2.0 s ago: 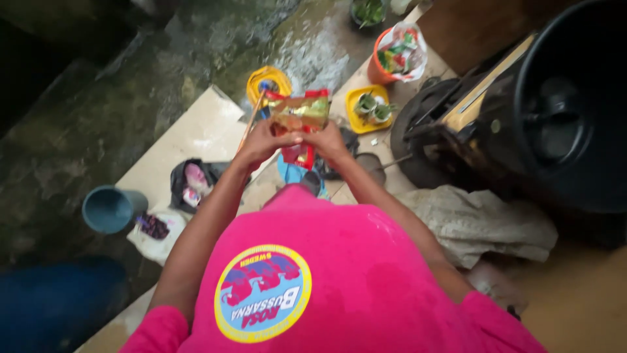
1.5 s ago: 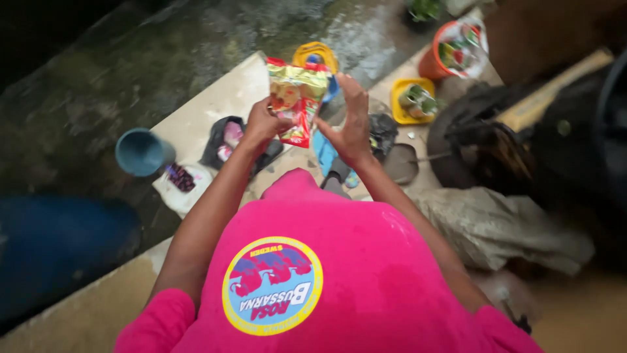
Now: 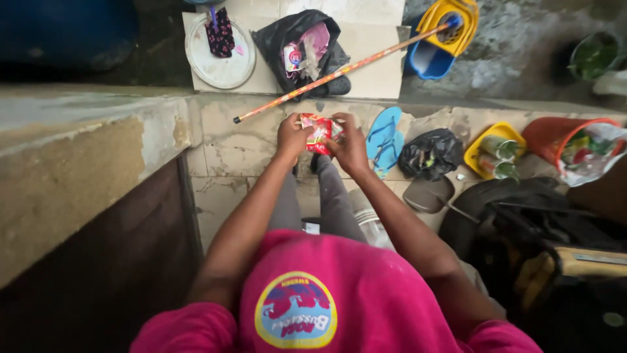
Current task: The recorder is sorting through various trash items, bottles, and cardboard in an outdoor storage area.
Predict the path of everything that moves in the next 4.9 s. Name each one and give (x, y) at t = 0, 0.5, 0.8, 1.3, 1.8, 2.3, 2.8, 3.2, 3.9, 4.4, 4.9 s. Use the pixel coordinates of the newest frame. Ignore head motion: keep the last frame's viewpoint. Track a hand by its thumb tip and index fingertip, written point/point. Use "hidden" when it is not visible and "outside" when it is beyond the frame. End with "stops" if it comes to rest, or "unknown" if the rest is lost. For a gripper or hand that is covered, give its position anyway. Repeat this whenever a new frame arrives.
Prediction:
red and gold snack wrapper: (319, 132) (306, 77) (313, 67) (298, 67) (300, 69) (290, 64) (290, 76) (290, 76) hidden hidden hidden
large open black plastic bag: (300, 53) (300, 53) (287, 65) (300, 67) (287, 62) (282, 62) (292, 98) stops
left hand: (315, 128)/(309, 119) (287, 89)/(284, 92) (285, 80)/(271, 68) (280, 85)/(278, 75) (273, 85)/(270, 76) (270, 87)/(267, 82) (269, 94)/(256, 82) (281, 123)/(270, 109) (397, 201)/(421, 133) (400, 233)/(440, 170) (421, 268)/(456, 222)
right hand: (325, 141)/(333, 117) (313, 100)/(323, 84) (318, 82)/(330, 73) (288, 88)/(286, 74) (297, 89)/(295, 85) (277, 81)/(276, 71) (299, 94)/(299, 80) (342, 135)/(347, 129) (450, 208)/(466, 190) (445, 274)/(460, 261) (452, 331)/(461, 320)

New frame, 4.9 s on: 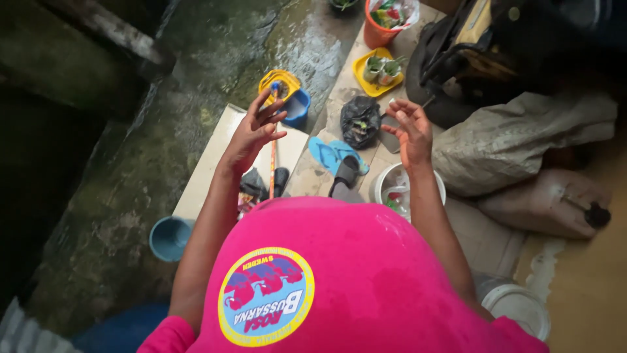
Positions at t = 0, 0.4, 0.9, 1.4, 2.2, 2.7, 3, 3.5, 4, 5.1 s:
green and yellow wrapper: (384, 17) (384, 17) (384, 17) (384, 17) (384, 17) (384, 17) (384, 17) (379, 37) outside (317, 16)
left hand: (271, 126)/(267, 90) (339, 92)/(330, 61) (406, 25)/(387, 8) outside outside (391, 14)/(382, 10) (384, 24)/(376, 21) (384, 22)/(378, 27) outside outside
right hand: (400, 114)/(400, 103) (431, 101)/(430, 91) (461, 64)/(462, 53) (466, 27)/(470, 19) (415, 4)/(417, 0) (398, 21)/(403, 13) (395, 12)/outside (400, 18)/(402, 10) outside outside

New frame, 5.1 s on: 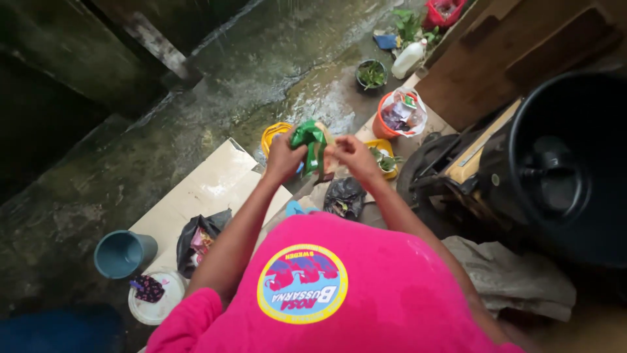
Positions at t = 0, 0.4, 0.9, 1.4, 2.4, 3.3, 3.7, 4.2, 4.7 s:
green and yellow wrapper: (311, 145) (283, 149) (259, 162) (255, 143) (258, 146) (211, 253) (212, 302) (253, 254) (257, 251)
large open black plastic bag: (201, 243) (201, 243) (201, 243) (201, 243) (201, 243) (201, 243) (201, 243) (201, 243) (249, 247)
left hand: (306, 146)/(307, 135) (286, 153)/(279, 144) (259, 167)/(257, 155) (232, 139)/(237, 128) (257, 151)/(250, 140) (215, 255)/(205, 242) (219, 295)/(211, 290) (243, 278)/(241, 276) (252, 263)/(240, 267)
right hand: (333, 147)/(332, 145) (296, 160)/(304, 144) (279, 145)/(272, 146) (274, 133)/(268, 126) (274, 136)/(269, 138) (225, 228)/(221, 224) (233, 274)/(227, 270) (272, 246)/(272, 238) (270, 246)/(270, 243)

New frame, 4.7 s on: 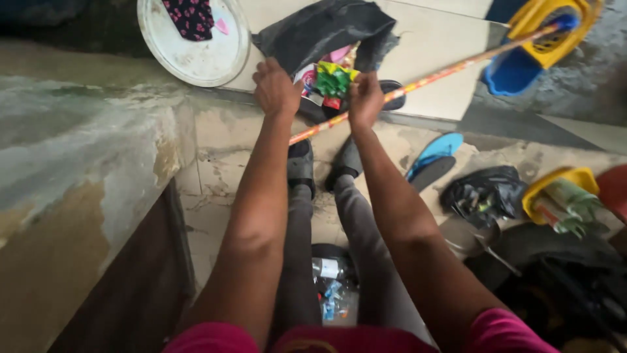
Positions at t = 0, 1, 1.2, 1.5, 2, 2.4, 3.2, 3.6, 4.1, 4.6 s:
green and yellow wrapper: (334, 80) (252, 120) (252, 120) (252, 120) hidden hidden hidden hidden hidden hidden
large open black plastic bag: (326, 51) (331, 67) (331, 67) (331, 67) (331, 67) (331, 67) (331, 67) (331, 67) hidden hidden
left hand: (302, 81)/(275, 63) (283, 131)/(264, 117) (296, 226)/(254, 178) unknown
right hand: (352, 85)/(357, 81) (346, 149)/(352, 110) (414, 254)/(468, 201) unknown

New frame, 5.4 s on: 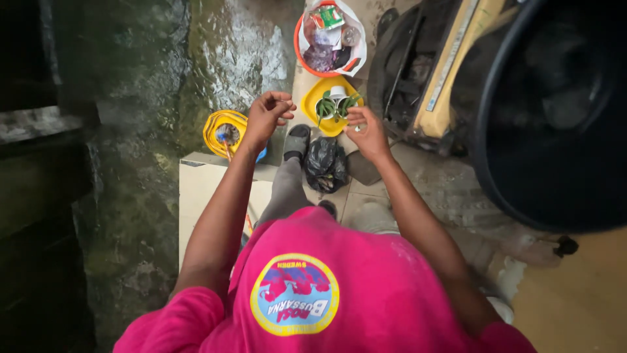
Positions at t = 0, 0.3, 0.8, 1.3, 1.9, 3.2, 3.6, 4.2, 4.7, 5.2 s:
clear Fanta bottle with blue cap: (350, 36) (350, 36) (350, 36) (339, 37) (325, 37) (320, 58) (330, 65) (349, 57) (370, 96) (320, 167)
orange bin with white liner: (330, 38) (330, 38) (330, 38) (323, 61) (316, 67) (320, 50) stops
green and red tomato paste sachet: (328, 18) (328, 18) (328, 18) (312, 31) (300, 41) (314, 34) stops
left hand: (288, 104)/(288, 100) (305, 85)/(302, 79) (317, 68)/(304, 54) (318, 65)/(307, 51) (296, 71)/(273, 63) (295, 89)/(291, 79) (292, 90)/(283, 86) (324, 87)/(317, 79) (380, 112)/(368, 90) (325, 163)/(298, 159)
right hand: (344, 130)/(349, 111) (340, 92)/(343, 78) (339, 49)/(343, 43) (318, 45)/(324, 33) (309, 59)/(307, 51) (326, 82)/(338, 70) (345, 78)/(352, 76) (380, 80)/(359, 81) (408, 116)/(375, 118) (419, 176)/(444, 136)

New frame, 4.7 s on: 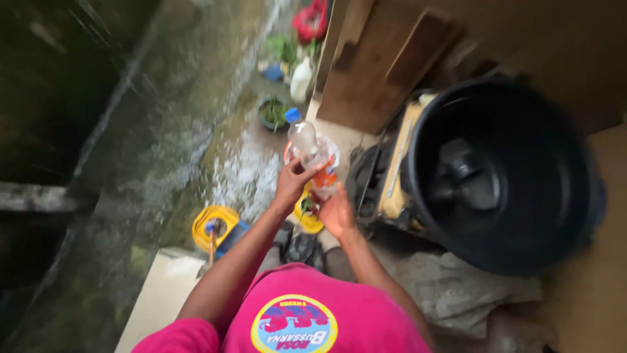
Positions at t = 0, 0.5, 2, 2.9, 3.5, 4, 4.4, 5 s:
clear Fanta bottle with blue cap: (313, 155) (262, 172) (108, 276) (93, 289) (79, 295) (49, 304) (44, 305) (73, 329)
left hand: (321, 170)/(316, 155) (270, 190)/(251, 184) (119, 288)/(119, 267) (99, 297)/(101, 284) (78, 296)/(80, 282) (80, 302)/(50, 289) (68, 310)/(31, 298) (99, 324)/(92, 300)
right hand: (345, 183)/(321, 182) (346, 226)/(362, 192) (131, 294)/(129, 275) (116, 295)/(111, 285) (111, 299)/(109, 292) (32, 268)/(62, 245) (47, 272)/(80, 255) (62, 318)/(68, 280)

